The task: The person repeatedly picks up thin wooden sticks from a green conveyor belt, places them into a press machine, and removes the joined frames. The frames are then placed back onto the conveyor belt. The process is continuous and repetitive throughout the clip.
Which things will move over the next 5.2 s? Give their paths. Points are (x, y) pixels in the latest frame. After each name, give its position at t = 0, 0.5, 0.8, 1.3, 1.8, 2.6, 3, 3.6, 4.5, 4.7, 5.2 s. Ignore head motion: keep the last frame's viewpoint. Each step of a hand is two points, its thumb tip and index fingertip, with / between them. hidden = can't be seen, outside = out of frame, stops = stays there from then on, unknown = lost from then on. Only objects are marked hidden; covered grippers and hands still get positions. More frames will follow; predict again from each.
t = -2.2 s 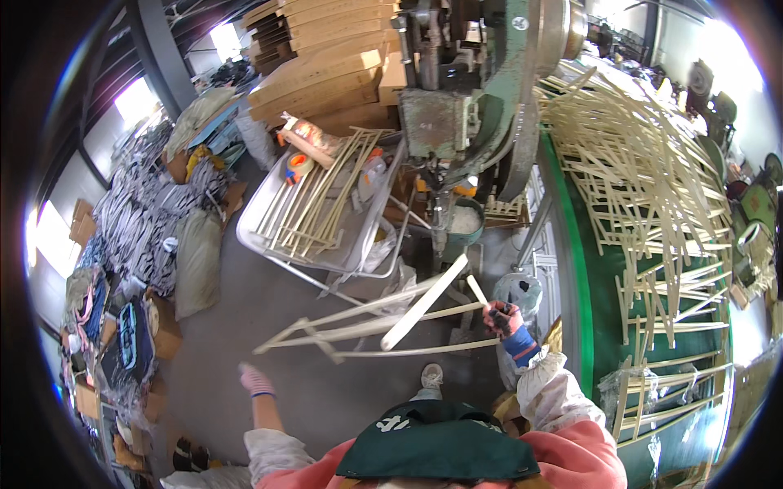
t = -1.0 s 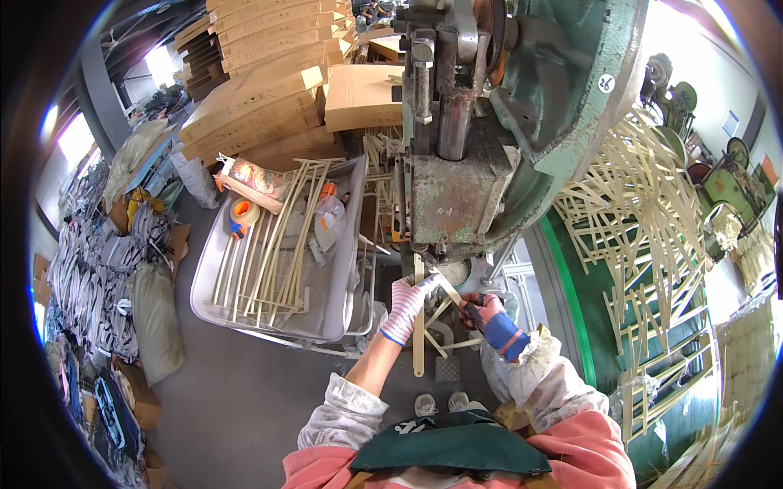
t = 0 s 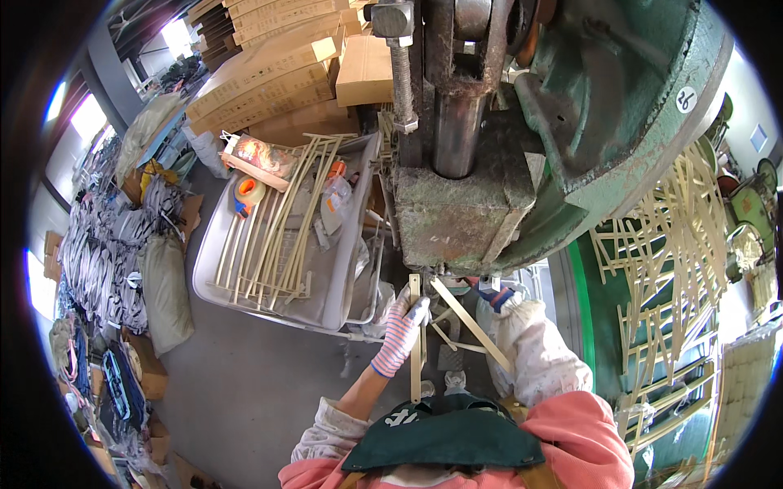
hinged cream slat frame: (444, 324) (445, 325) (444, 330) (439, 329) (437, 323) (436, 321) (436, 311) (457, 387) (603, 455) (644, 398) (742, 196)
left hand: (426, 300)/(428, 300) (426, 298)/(419, 273) (428, 291)/(431, 279) (429, 297)/(434, 287) (431, 295)/(438, 284) (393, 332)/(402, 338) (396, 340)/(400, 347) (387, 399)/(388, 380) (631, 475)/(633, 469) (651, 471)/(653, 467) (717, 346)/(734, 332)
right hand: (464, 279)/(460, 277) (447, 279)/(439, 276) (442, 284)/(437, 284) (445, 280)/(436, 287) (442, 291)/(440, 287) (486, 315)/(481, 312) (486, 316)/(484, 313) (539, 396)/(543, 379) outside outside (724, 234)/(724, 235)

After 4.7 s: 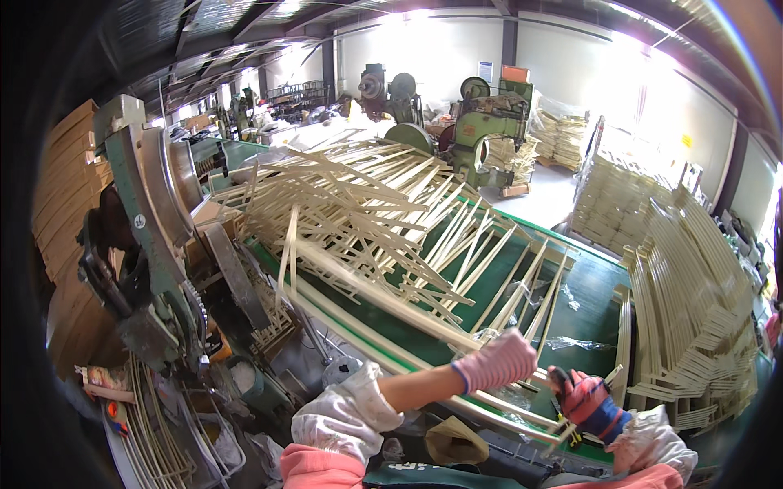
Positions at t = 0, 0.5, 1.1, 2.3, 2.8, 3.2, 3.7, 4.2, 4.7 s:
hinged cream slat frame: (410, 342) (403, 139) (398, 152) hidden hidden hidden hidden hidden hidden
cream two-rail slat frame: (536, 306) (536, 306) (536, 306) (536, 306) (529, 297) (579, 282) (634, 281) (431, 360) (244, 407)
cream two-rail slat frame: (540, 308) (540, 308) (540, 308) (540, 308) (532, 300) (582, 287) (625, 319) (440, 382) (242, 419)
left hand: (515, 365)/(511, 362) (403, 253)/(408, 227) (348, 166)/(346, 165) (499, 293)/(500, 295) (519, 294)/(527, 278) (516, 328)/(508, 312) (594, 305)/(584, 261) (479, 382)/(442, 338) (242, 395)/(249, 399)
right hand: (555, 390)/(551, 367) (410, 179)/(412, 179) (367, 170)/(374, 160) (475, 380)/(477, 372) (481, 375)/(482, 370) (614, 316)/(600, 318) (727, 331)/(736, 324) (551, 313)/(554, 287) (260, 402)/(257, 403)

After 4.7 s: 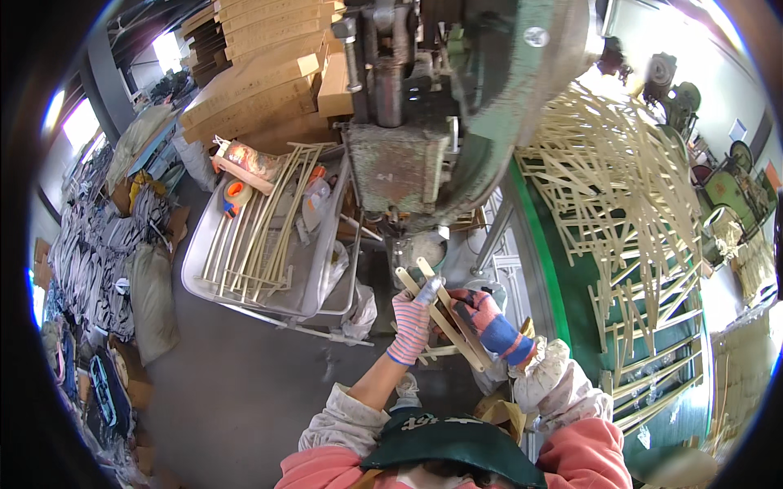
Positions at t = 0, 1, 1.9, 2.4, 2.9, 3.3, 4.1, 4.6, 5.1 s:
cream two-rail slat frame: (453, 313) (408, 268) (422, 270) (425, 282) (428, 295) (422, 289) (424, 296) (419, 296) (405, 288)
cream two-rail slat frame: (437, 320) (389, 257) (402, 259) (400, 257) (393, 255) (372, 268) (340, 238) (336, 278) (264, 272)
left hand: (437, 283)/(440, 290) (411, 277)/(412, 275) (413, 277)/(415, 279) (414, 275)/(415, 273) (411, 270)/(414, 276) (395, 289)/(396, 290) (348, 322)/(347, 312) (348, 316)/(349, 308) (258, 323)/(268, 315)
right hand: (451, 303)/(443, 299) (433, 273)/(430, 266) (424, 268)/(415, 261) (415, 267)/(407, 263) (412, 269)/(402, 266) (408, 256)/(398, 258) (405, 258)/(402, 250) (409, 247)/(403, 256) (425, 313)/(417, 304)

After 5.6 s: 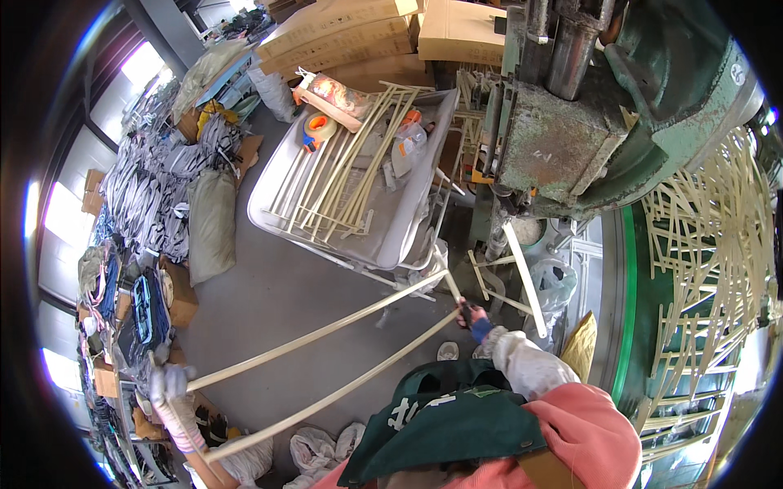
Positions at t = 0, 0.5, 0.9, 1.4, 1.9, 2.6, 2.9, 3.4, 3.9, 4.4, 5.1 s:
cream two-rail slat frame: (509, 279) (509, 279) (515, 271) (522, 266) (518, 274) (523, 272) (497, 308) (372, 358) (416, 392) (499, 341) (516, 266)
cream two-rail slat frame: (336, 361) (411, 332) (467, 294) (459, 275) (469, 267) (463, 255) (425, 263) (372, 302) (421, 361) (442, 353) (475, 274)
left hand: (166, 378)/(168, 380) (404, 318)/(403, 309) (480, 256)/(481, 271) (491, 245)/(491, 257) (467, 271)/(462, 281) (456, 251)/(449, 267) (452, 269)/(430, 259) (213, 256)/(213, 264) (253, 349)/(258, 348) (478, 340)/(473, 341) (520, 233)/(513, 237)
right hand: (469, 295)/(458, 304) (439, 354)/(447, 344) (516, 280)/(527, 242) (518, 266)/(526, 230) (540, 275)/(535, 284) (546, 268)/(541, 278) (519, 297)/(511, 291) (541, 337)/(535, 333) (545, 350)/(537, 348) (504, 317)/(502, 310) (526, 252)/(525, 247)

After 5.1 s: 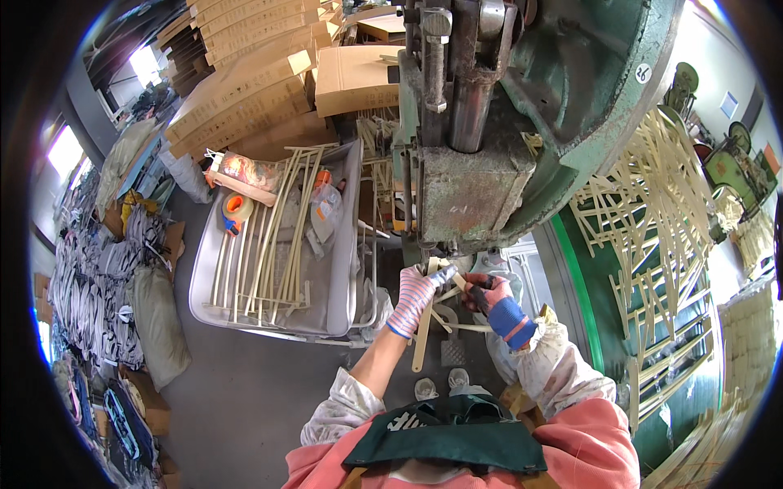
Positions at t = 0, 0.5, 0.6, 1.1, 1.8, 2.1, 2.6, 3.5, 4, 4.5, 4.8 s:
cream two-rail slat frame: (460, 301) (467, 305) (466, 302) (469, 301) (472, 306) (475, 309) (474, 315) (461, 324) (461, 319) (467, 308) (468, 311)
cream two-rail slat frame: (425, 318) (419, 326) (418, 325) (424, 321) (425, 321) (427, 322) (424, 321) (407, 324) (412, 319) (414, 310) (414, 312)
left hand: (454, 268)/(448, 274) (440, 294)/(438, 297) (437, 291)/(438, 293) (438, 286)/(439, 290) (435, 285)/(438, 284) (431, 281)/(428, 264) (434, 277)/(433, 263) (436, 283)/(441, 280) (427, 296)/(415, 267) (403, 319)/(406, 332) (405, 320)/(410, 333)
right hand: (465, 282)/(462, 277) (445, 268)/(447, 265) (443, 270)/(444, 267) (458, 273)/(458, 272) (477, 285)/(475, 285) (440, 269)/(432, 272) (446, 276)/(451, 270) (446, 280)/(444, 272) (450, 314)/(456, 279) (484, 300)/(478, 299) (485, 300)/(478, 301)

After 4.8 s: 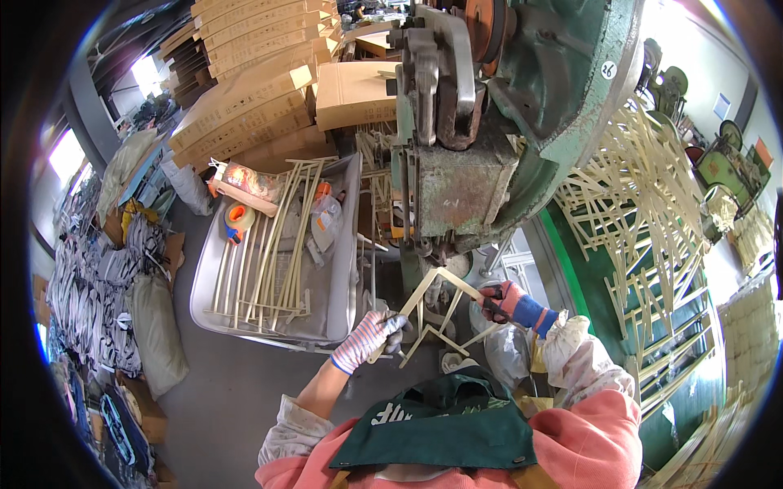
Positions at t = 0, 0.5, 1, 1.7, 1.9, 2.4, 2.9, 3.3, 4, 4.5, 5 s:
cream two-rail slat frame: (465, 311) (477, 351) (581, 388) (641, 393) (695, 310) (711, 140) (650, 115) hidden hidden hidden hidden
cream two-rail slat frame: (412, 313) (395, 355) (547, 412) (623, 422) (670, 326) (703, 137) (644, 114) hidden hidden hidden hidden
bunch of cream slat frames: hidden hidden hidden hidden hidden hidden hidden (702, 276) (693, 294) (694, 308) (687, 307)
left hand: (403, 320)/(409, 332) (374, 372)/(356, 361) (561, 455)/(562, 424) (658, 456)/(655, 451) (680, 431)/(682, 425) (686, 346)/(704, 337) (652, 320)/(664, 312) (632, 337)/(640, 331) (690, 316)/(690, 294) (682, 326)/(681, 312) (679, 321)/(675, 312)
right hand: (481, 300)/(474, 303) (507, 363)/(516, 349) (598, 380)/(595, 381) (657, 479)/(671, 459) (660, 457)/(676, 443) (691, 171)/(693, 171) (651, 109)/(652, 112) (692, 328)/(697, 321) (662, 377)/(654, 376) (657, 396)/(657, 390) (671, 348)/(668, 357)

